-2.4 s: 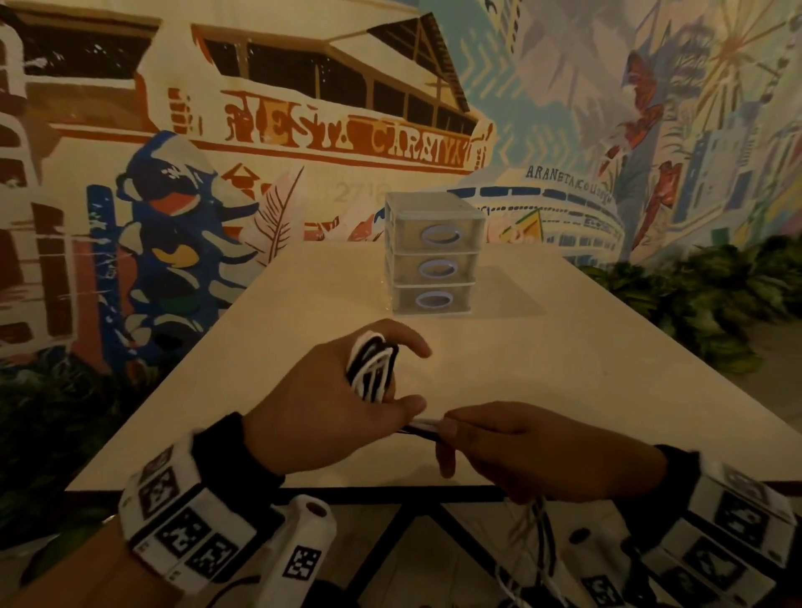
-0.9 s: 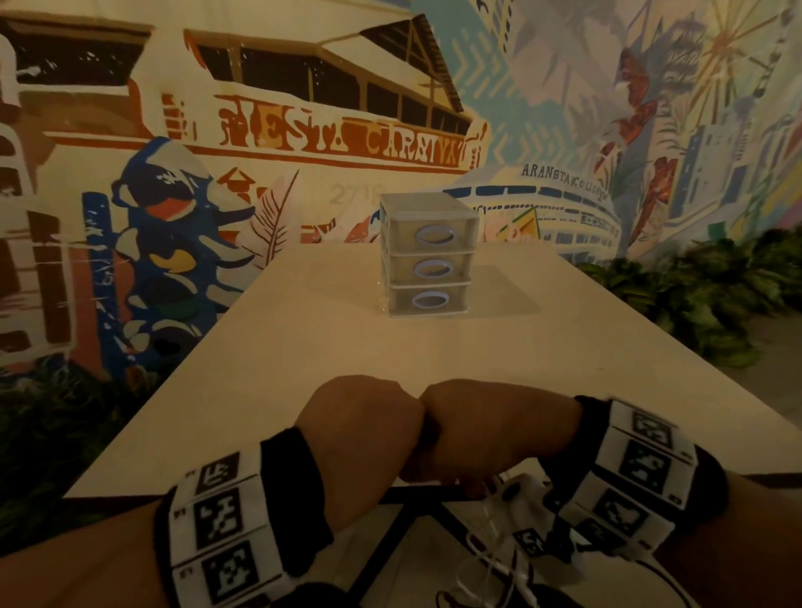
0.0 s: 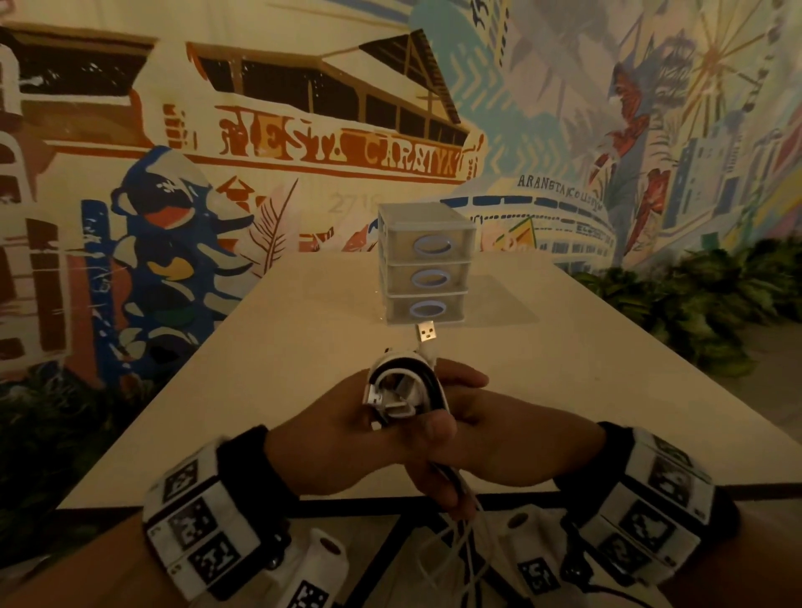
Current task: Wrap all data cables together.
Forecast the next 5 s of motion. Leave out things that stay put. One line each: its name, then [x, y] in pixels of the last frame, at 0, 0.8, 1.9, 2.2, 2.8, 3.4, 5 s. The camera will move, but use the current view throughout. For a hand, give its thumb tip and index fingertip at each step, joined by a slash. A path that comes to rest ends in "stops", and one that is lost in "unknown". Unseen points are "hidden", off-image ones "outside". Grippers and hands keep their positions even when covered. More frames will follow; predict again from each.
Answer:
bundle of black and white data cables: [403, 391] [334, 333] [389, 355] [295, 322] [364, 432] [351, 388] [393, 467]
left hand: [459, 415]/[484, 373] [407, 317]/[388, 377] [468, 364]/[439, 364] [365, 327]/[347, 373] [393, 440]/[357, 463] [380, 400]/[362, 410] [366, 470]/[362, 470]
right hand: [393, 439]/[399, 456] [390, 433]/[410, 470] [367, 461]/[348, 458] [434, 440]/[478, 493] [461, 450]/[469, 501] [442, 510]/[443, 551] [433, 443]/[442, 492]

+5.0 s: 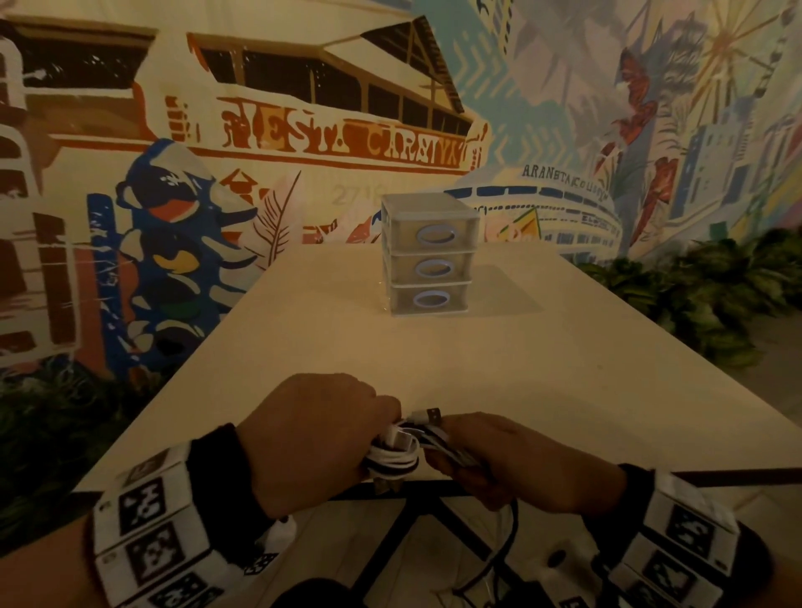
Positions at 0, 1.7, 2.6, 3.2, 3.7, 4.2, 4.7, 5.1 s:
bundle of black and white data cables: [397, 451] [421, 442] [412, 384] [427, 403] [345, 319] [374, 375] [394, 411] [415, 426]
left hand: [371, 454]/[367, 454] [405, 469]/[430, 404] [474, 393]/[479, 405] [480, 471]/[494, 417] [408, 311]/[402, 347] [414, 388]/[394, 386] [419, 422]/[428, 399] [378, 441]/[399, 416]
right hand: [437, 428]/[446, 475] [393, 462]/[397, 460] [392, 446]/[403, 459] [412, 456]/[407, 391] [401, 427]/[410, 453] [433, 401]/[435, 443] [440, 389]/[444, 442] [419, 372]/[458, 430]

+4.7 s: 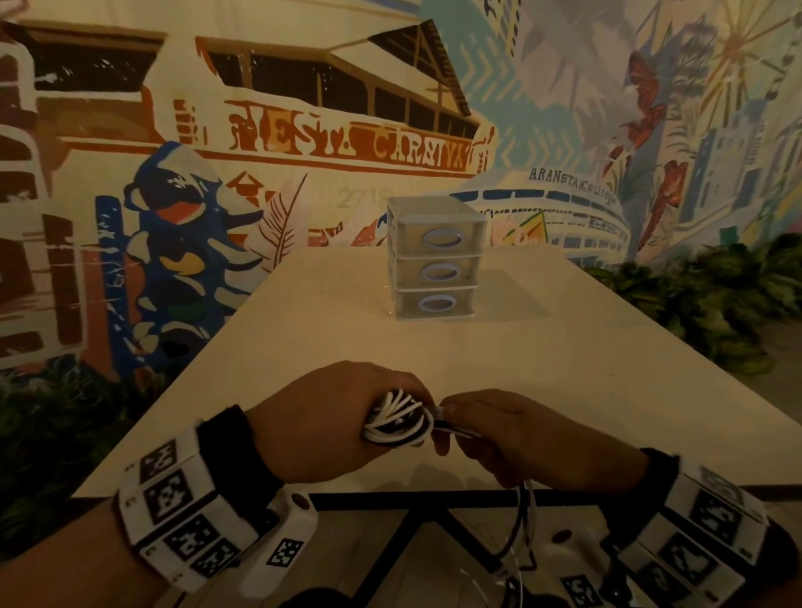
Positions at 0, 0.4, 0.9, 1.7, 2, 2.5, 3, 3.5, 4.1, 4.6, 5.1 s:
bundle of black and white data cables: [399, 420] [420, 436] [444, 436] [426, 449] [421, 416] [409, 402] [396, 388] [359, 351] [400, 429] [410, 448] [432, 443]
left hand: [424, 432]/[434, 408] [382, 450]/[404, 425] [414, 427]/[418, 418] [397, 470]/[394, 452] [435, 441]/[443, 368] [449, 445]/[470, 391] [452, 395]/[454, 404] [419, 366]/[379, 372] [403, 446]/[409, 395] [405, 459]/[393, 436] [388, 472]/[391, 442]
right hand: [446, 398]/[450, 453] [425, 381]/[465, 440] [411, 481]/[437, 467] [412, 473]/[418, 460] [419, 445]/[442, 446] [409, 440]/[424, 462] [396, 425]/[382, 457] [436, 431]/[449, 473] [442, 409]/[446, 467] [433, 419]/[458, 492] [395, 483]/[403, 451]

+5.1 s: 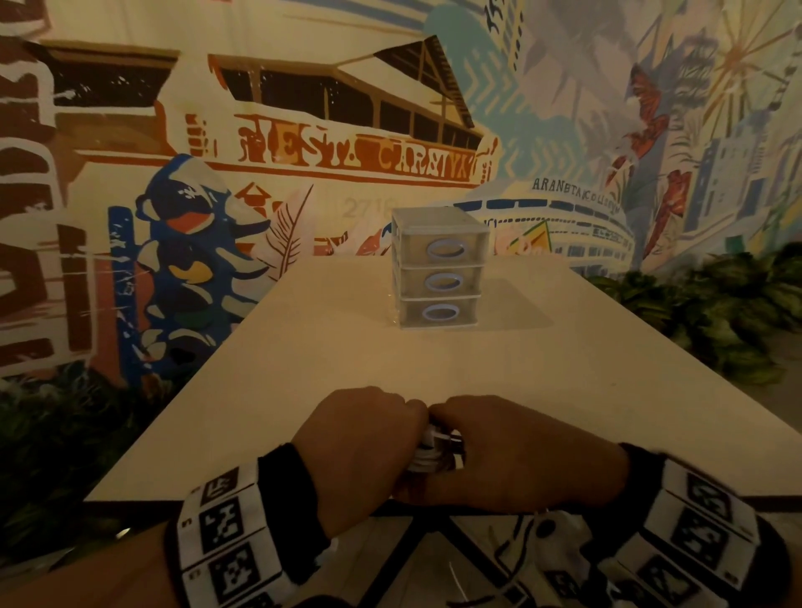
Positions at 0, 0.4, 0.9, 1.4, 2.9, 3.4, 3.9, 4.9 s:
bundle of black and white data cables: [435, 450] [434, 445] [435, 447] [430, 458] [430, 413] [417, 434] [387, 395] [417, 472]
left hand: [392, 479]/[394, 449] [430, 448]/[423, 409] [443, 456]/[430, 421] [418, 441]/[429, 396] [445, 469]/[431, 387] unknown
right hand: [399, 489]/[406, 457] [403, 488]/[396, 372] [404, 495]/[414, 462] [402, 471]/[424, 469] [419, 451]/[411, 451] [408, 480]/[383, 443] [405, 462]/[430, 487] [401, 518]/[395, 490]

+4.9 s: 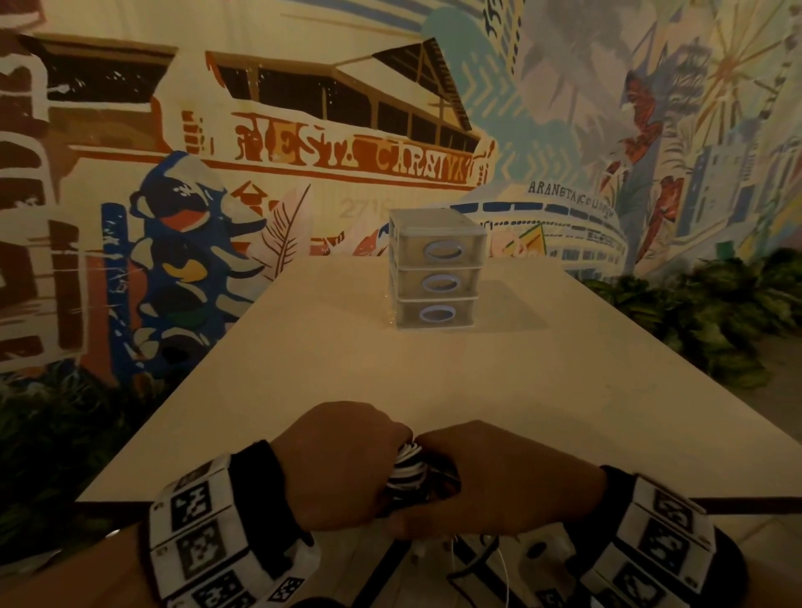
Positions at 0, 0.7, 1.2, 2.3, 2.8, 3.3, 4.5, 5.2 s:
bundle of black and white data cables: [415, 473] [413, 431] [416, 442] [432, 478] [414, 470] [420, 409] [410, 418] [400, 412]
left hand: [419, 475]/[406, 452] [443, 470]/[422, 461] [440, 473]/[411, 458] [424, 474]/[419, 455] [366, 516]/[368, 470] [430, 486]/[427, 331] [460, 435]/[468, 414] [463, 424]/[457, 423]
right hand: [398, 519]/[392, 490] [430, 457]/[435, 466] [437, 461]/[424, 468] [400, 512]/[403, 513] [389, 489]/[401, 464] [419, 440]/[436, 456] [403, 489]/[379, 478] [397, 491]/[383, 474]

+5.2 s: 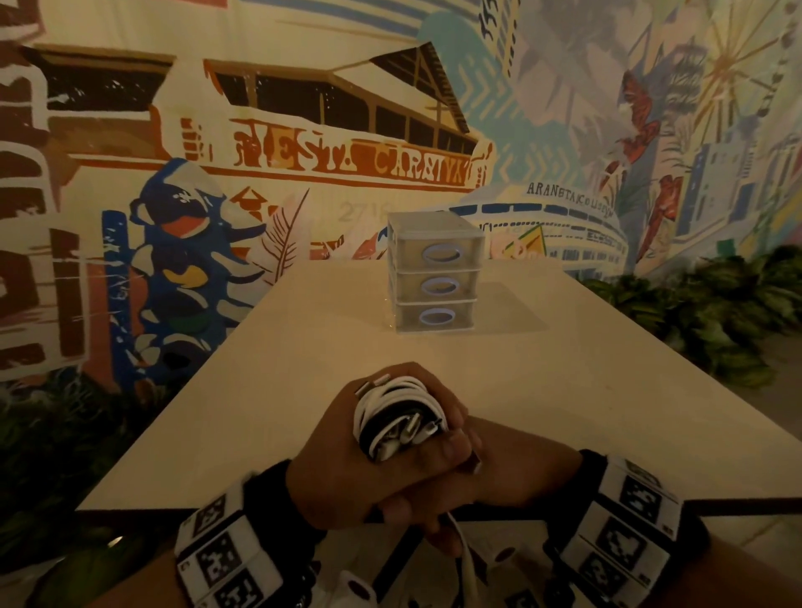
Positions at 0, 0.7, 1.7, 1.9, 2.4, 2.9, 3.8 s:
bundle of black and white data cables: [397, 417] [406, 436] [409, 471] [420, 471] [439, 460] [431, 431] [426, 418]
left hand: [460, 429]/[454, 428] [424, 458]/[425, 432] [421, 448]/[406, 435] [376, 462]/[411, 444] [422, 444]/[422, 421] [382, 475]/[416, 428] [437, 465]/[439, 334]
right hand: [395, 497]/[381, 480] [437, 459]/[462, 500] [442, 487]/[430, 487] [453, 482]/[440, 491] [409, 503]/[426, 501] [407, 465]/[432, 476] [424, 462]/[430, 459]

